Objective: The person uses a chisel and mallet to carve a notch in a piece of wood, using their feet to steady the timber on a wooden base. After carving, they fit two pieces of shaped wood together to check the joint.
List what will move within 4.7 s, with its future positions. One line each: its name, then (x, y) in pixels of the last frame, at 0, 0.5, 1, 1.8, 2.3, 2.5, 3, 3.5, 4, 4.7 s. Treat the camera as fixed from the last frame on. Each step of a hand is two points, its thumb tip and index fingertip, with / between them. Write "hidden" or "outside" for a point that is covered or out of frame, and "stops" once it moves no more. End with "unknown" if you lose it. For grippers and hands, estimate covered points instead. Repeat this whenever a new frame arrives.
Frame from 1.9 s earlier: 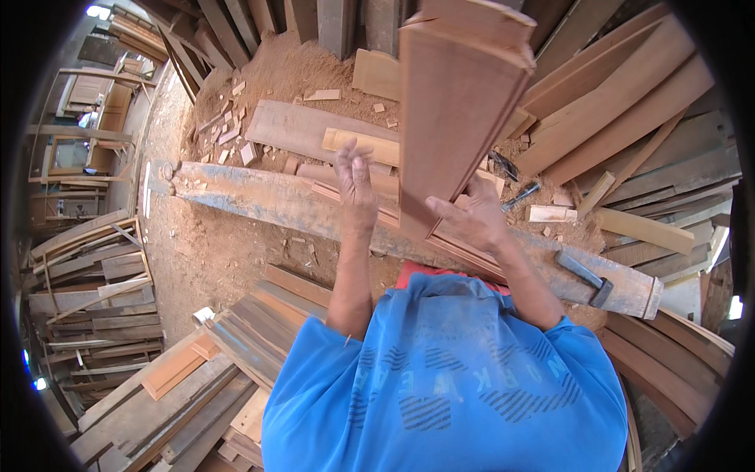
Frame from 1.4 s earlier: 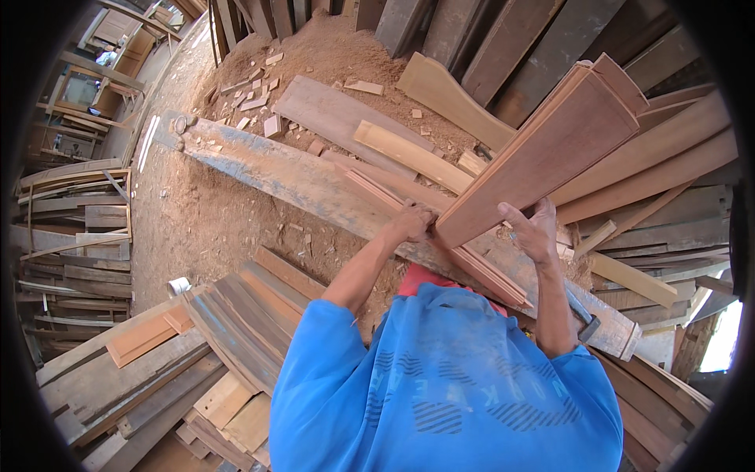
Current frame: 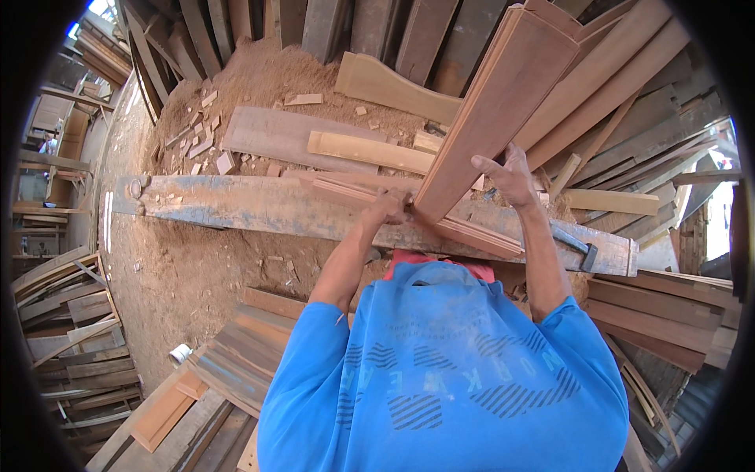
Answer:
reddish wooden board with tenon ends: (493, 114) (492, 113) (496, 110) (493, 132) (481, 123) (474, 121) (481, 140) (484, 220) (476, 231) (469, 229)
long grooved wooden board with mortise: (415, 214) (416, 215) (418, 213) (415, 219) (417, 212) (416, 214) (392, 204) (379, 203) (383, 203) (383, 212)
left hand: (408, 219)/(410, 196) (403, 209)/(409, 191) (414, 217)/(410, 196) (418, 218)/(396, 206) (459, 210)/(416, 229) (457, 212)/(414, 231) (421, 216)/(378, 209) (378, 225)/(351, 204) (379, 220)/(358, 206) (393, 232)/(363, 217)
right hand: (474, 161)/(476, 138) (476, 157)/(479, 132) (475, 154)/(477, 130) (482, 167)/(485, 150) (486, 135)/(484, 119) (485, 123)/(481, 110) (501, 135)/(499, 126) (501, 231)/(496, 232) (490, 251)/(484, 212) (486, 249)/(479, 212)

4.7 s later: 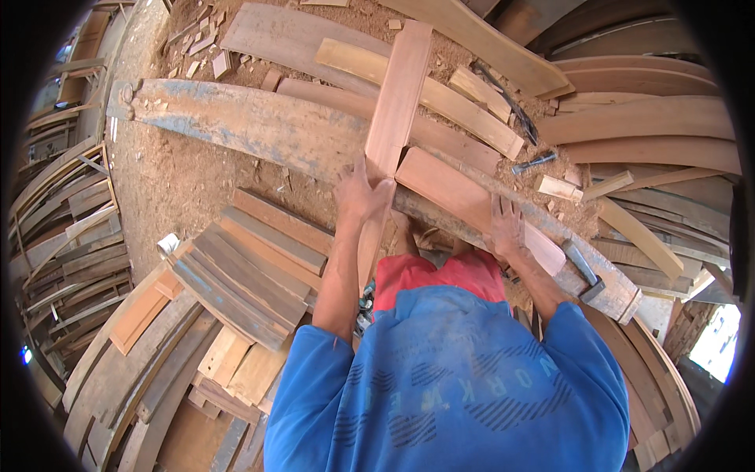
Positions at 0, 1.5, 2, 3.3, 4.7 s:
left hand: (388, 182)/(358, 154) (379, 178)/(353, 143) (381, 181)/(355, 140) (370, 179)/(353, 141) (377, 214)/(349, 171)
right hand: (490, 236)/(498, 192) (476, 241)/(483, 199) (472, 238)/(481, 197) (465, 237)/(480, 197) (476, 244)/(492, 199)

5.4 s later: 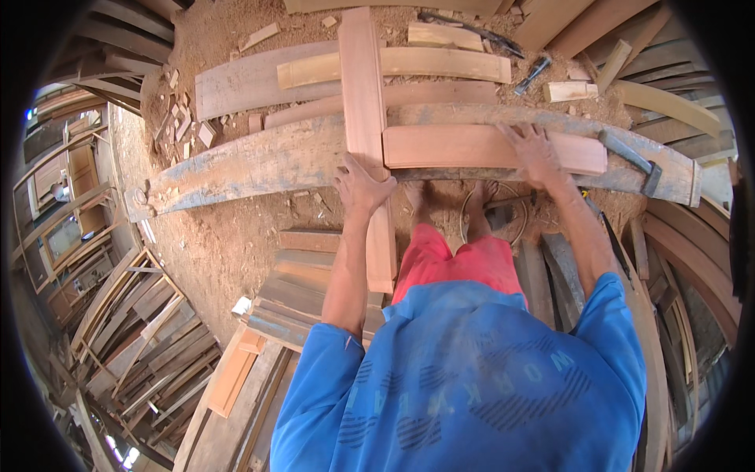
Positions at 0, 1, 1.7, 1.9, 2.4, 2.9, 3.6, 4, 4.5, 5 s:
reddish wooden board with tenon ends: (495, 147) (493, 158) (497, 156) (518, 149) (500, 71) (425, 32) (381, 18) (248, 61) (119, 257) (144, 240)
long grooved wooden board with mortise: (367, 142) (368, 141) (369, 142) (364, 144) (327, 153) (327, 146) (307, 199) (307, 199) (335, 161) (338, 156)
left hand: (388, 180)/(340, 156) (382, 172)/(339, 152) (391, 191)/(346, 160) (388, 207)/(354, 171) (353, 202)/(335, 183) (366, 204)/(346, 188) (401, 127)/(368, 99) (394, 146)/(357, 122) (337, 180)/(304, 173) (349, 168)/(333, 167)
right hand: (526, 165)/(501, 121) (521, 182)/(505, 137) (524, 175)/(504, 130) (536, 169)/(515, 123) (488, 118)/(472, 100) (423, 108)/(410, 94) (407, 104)/(402, 52) (218, 187)/(210, 101) (92, 291)/(86, 253) (143, 274)/(135, 217)

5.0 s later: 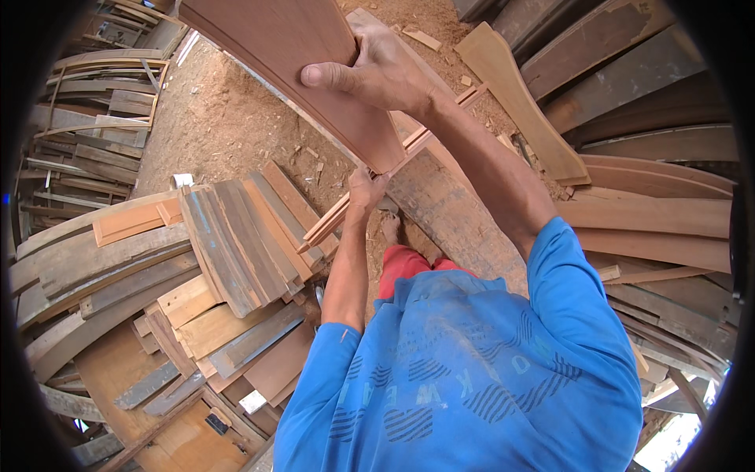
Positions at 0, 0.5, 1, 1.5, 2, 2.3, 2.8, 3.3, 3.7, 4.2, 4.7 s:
reddish wooden board with tenon ends: (313, 71) (319, 70) (323, 66) (325, 68) (323, 75) (326, 79) (326, 77) (326, 79) (325, 75) (318, 85) (364, 124)
left hand: (388, 174)/(379, 162) (391, 175)/(384, 165) (391, 174)/(382, 161) (389, 175)/(382, 162) (371, 179)/(371, 162) (375, 177)/(371, 160) (383, 175)/(371, 160) (383, 176)/(373, 160) (381, 179)/(375, 161) (378, 177)/(370, 162) (375, 173)/(363, 158)
right hand: (302, 86)/(311, 51) (319, 98)/(319, 63) (328, 105)/(325, 62) (338, 108)/(332, 63) (303, 73)/(308, 44) (300, 56)/(295, 40) (309, 59)/(303, 38) (318, 65)/(305, 51) (331, 99)/(320, 46) (291, 82)/(296, 53) (301, 76)/(307, 51)

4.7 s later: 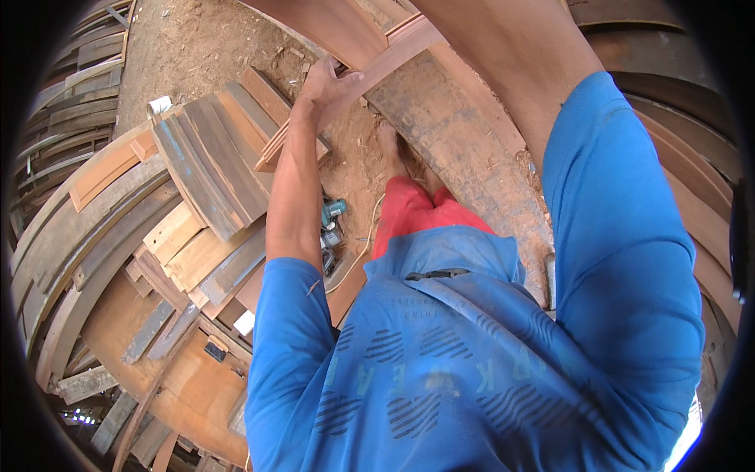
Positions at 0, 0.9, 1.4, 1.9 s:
reddish wooden board with tenon ends: (324, 21) (538, 36) (592, 59) (557, 68)
long grooved wooden board with mortise: (372, 67) (382, 57) (380, 65) (386, 63)
left hand: (359, 79)/(346, 60) (362, 75)/(347, 52) (366, 87)/(353, 63) (368, 92)/(372, 59)

